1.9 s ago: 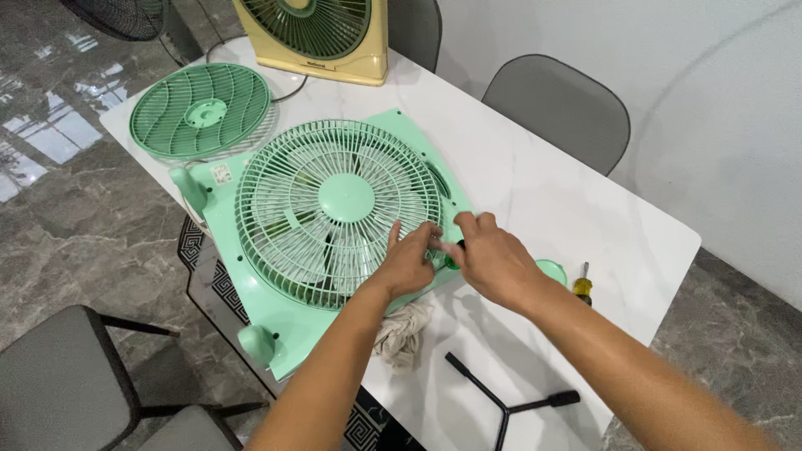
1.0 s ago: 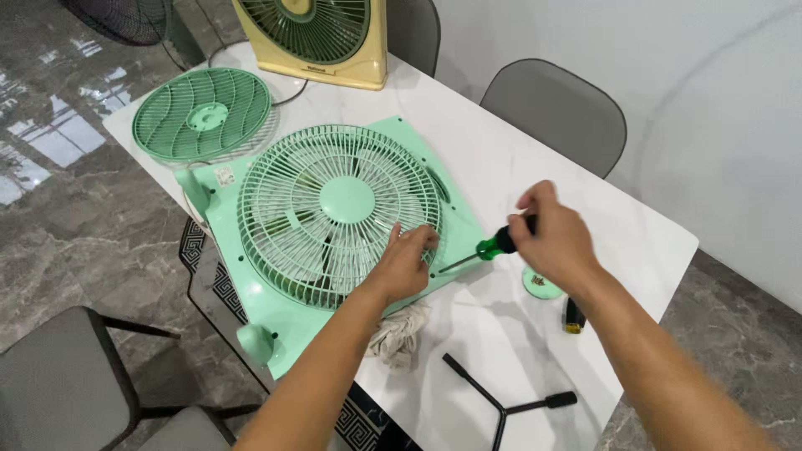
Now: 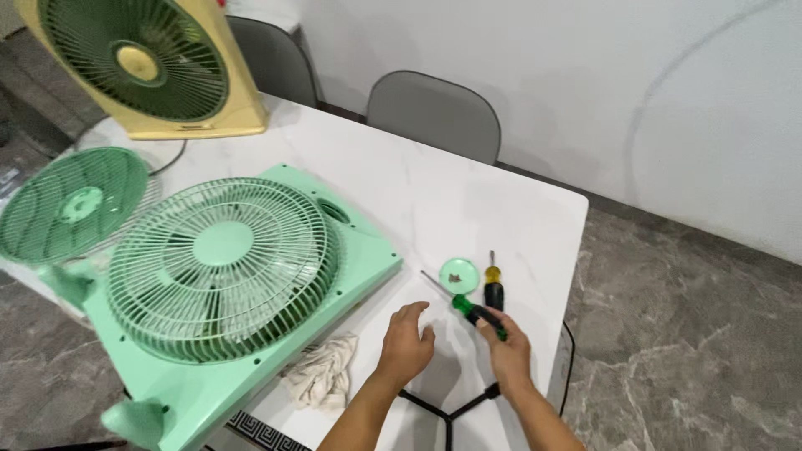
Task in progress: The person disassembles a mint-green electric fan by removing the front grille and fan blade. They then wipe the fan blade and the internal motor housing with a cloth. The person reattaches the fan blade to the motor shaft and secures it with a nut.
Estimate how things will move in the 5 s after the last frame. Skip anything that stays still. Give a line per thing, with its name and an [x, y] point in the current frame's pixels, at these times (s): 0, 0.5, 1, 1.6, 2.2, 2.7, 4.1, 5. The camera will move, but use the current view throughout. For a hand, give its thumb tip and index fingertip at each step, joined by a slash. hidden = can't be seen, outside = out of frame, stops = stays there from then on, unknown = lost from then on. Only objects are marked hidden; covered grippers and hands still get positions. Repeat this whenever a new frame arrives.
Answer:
green and black screwdriver: [466, 308] [456, 323] [397, 289] stops
mint-green fan housing with grille: [226, 278] [226, 278] [226, 278] [237, 277] [204, 259] [173, 240] [223, 235] [121, 213]
left hand: [430, 327]/[426, 302] [419, 335]/[413, 312] [148, 258]/[131, 241] [154, 210]/[176, 226] [116, 200]/[140, 208] [84, 187]/[114, 191] [138, 212]/[140, 224] [17, 184]/[73, 195]
right hand: [480, 323]/[484, 310] [464, 347]/[473, 320] [298, 255]/[336, 240] [297, 254]/[324, 258] [276, 226]/[327, 225] [240, 185]/[290, 176] [308, 181]/[339, 178] [248, 167]/[293, 176]

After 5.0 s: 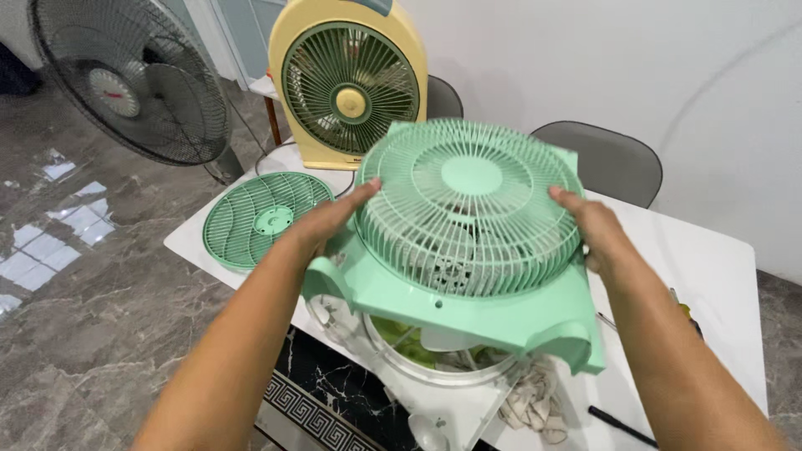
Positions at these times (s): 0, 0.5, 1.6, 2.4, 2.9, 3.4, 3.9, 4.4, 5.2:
mint-green fan housing with grille: [466, 215] [475, 138] [637, 118] [640, 134] stops
black Y-shaped socket wrench: [624, 427] [624, 427] [624, 427] [624, 427] [624, 427] [624, 427] [624, 427] outside [714, 361]
left hand: [374, 186]/[356, 204] [348, 140]/[314, 149] [519, 125]/[512, 138] [524, 137]/[517, 153] [518, 148]/[505, 162] [487, 205]/[488, 210] [547, 280]/[545, 280] [657, 376]/[652, 378] [680, 370]/[682, 375]
right hand: [555, 190]/[557, 205] [577, 135]/[585, 127] [682, 171]/[737, 155] [672, 189]/[733, 162] [664, 194]/[740, 181] [539, 235]/[539, 233] [551, 290]/[550, 290] [704, 430]/[724, 443] [683, 333]/[689, 353]

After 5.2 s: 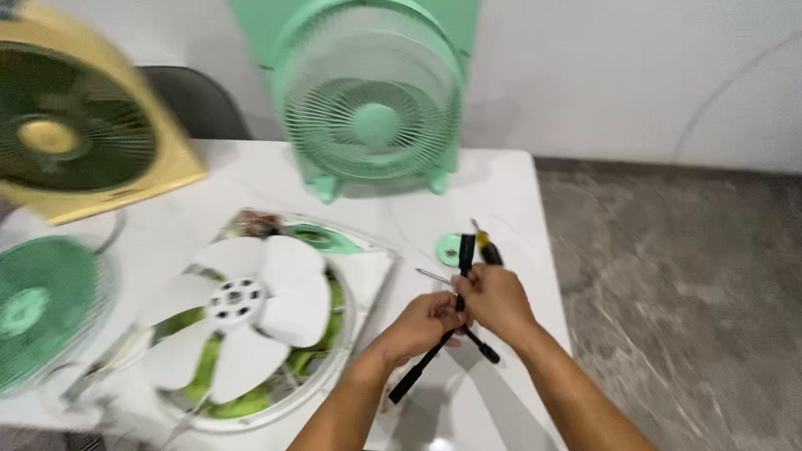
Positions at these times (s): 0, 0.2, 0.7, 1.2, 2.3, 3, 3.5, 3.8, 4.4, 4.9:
black Y-shaped socket wrench: [459, 319] [355, 306] outside outside [63, 217] [99, 217] [92, 235] [87, 243] [69, 255] [84, 255]
white fan blade: [236, 299] [236, 299] [236, 299] [236, 299] [236, 299] [260, 301] [258, 299] [257, 299] [250, 299] [252, 303]
left hand: [464, 315]/[470, 317] [380, 277]/[388, 278] [185, 293]/[201, 283] [144, 237]/[176, 240] [213, 284]/[220, 260] [239, 315]/[229, 279] [239, 314]/[223, 277] [238, 313]/[222, 276] [249, 323]/[221, 275] [256, 326]/[235, 282]
right hand: [457, 280]/[468, 296] [388, 255]/[386, 252] [202, 277]/[164, 260] [151, 247]/[162, 235] [208, 186]/[205, 186] [222, 187]/[216, 197] [216, 198]/[213, 210] [214, 206]/[210, 221] [204, 213]/[202, 231] [204, 211]/[212, 239]

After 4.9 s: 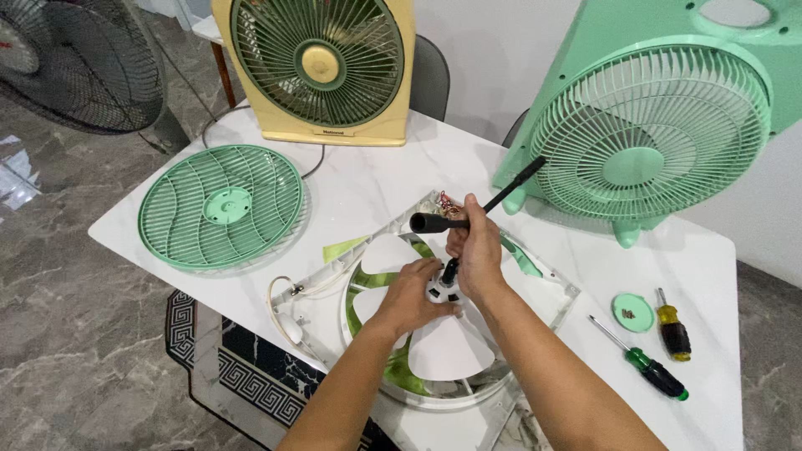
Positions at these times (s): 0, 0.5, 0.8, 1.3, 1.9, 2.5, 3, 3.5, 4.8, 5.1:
right hand: [472, 199]/[465, 226] [472, 203]/[470, 213] [448, 205]/[452, 219] [460, 213]/[465, 222] [451, 232]/[442, 224] [455, 214]/[462, 229] [451, 209]/[449, 221] [456, 206]/[461, 230] [466, 213]/[475, 207] [464, 207]/[474, 205]

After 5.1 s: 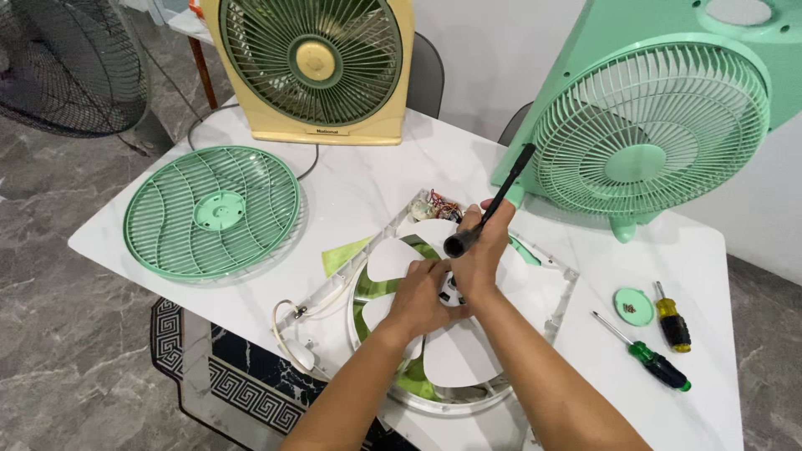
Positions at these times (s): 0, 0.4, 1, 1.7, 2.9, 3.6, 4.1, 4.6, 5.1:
left hand: [470, 314]/[450, 267] [470, 315]/[453, 266] [468, 317]/[450, 267] [459, 273]/[472, 258] [479, 272]/[465, 256] [474, 270]/[465, 245] [472, 274]/[465, 252] [468, 270]/[455, 259] [470, 278]/[454, 265]
right hand: [474, 208]/[485, 206] [472, 210]/[482, 207] [477, 196]/[464, 221] [498, 210]/[475, 214] [479, 227]/[482, 218] [476, 225]/[469, 218] [474, 232]/[477, 230] [471, 232]/[462, 218] [468, 233]/[464, 233]

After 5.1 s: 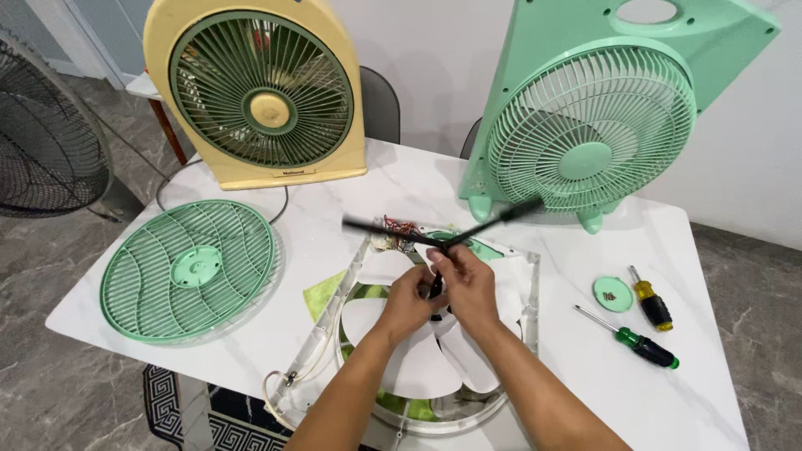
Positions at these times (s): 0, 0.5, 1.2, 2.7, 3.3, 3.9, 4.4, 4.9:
black Y-shaped socket wrench: [444, 244] [454, 240] [469, 212] [718, 388] [693, 372] [707, 370] [683, 377] [683, 377]
white fan blade: [437, 307] [440, 303] [443, 305] [412, 308] [412, 308] [412, 308] [422, 306] [430, 310]
left hand: [448, 298]/[431, 288] [442, 313]/[431, 293] [438, 308]/[436, 296] [651, 370]/[656, 364] [649, 368]/[649, 360] [642, 352]/[645, 340] [440, 317]/[414, 282] [449, 337]/[417, 292]
right hand: [437, 257]/[434, 257] [452, 249]/[454, 239] [468, 223]/[464, 214] [679, 391]/[683, 395] [656, 378]/[662, 382] [665, 361]/[669, 358] [451, 302]/[461, 295] [434, 304]/[436, 300]

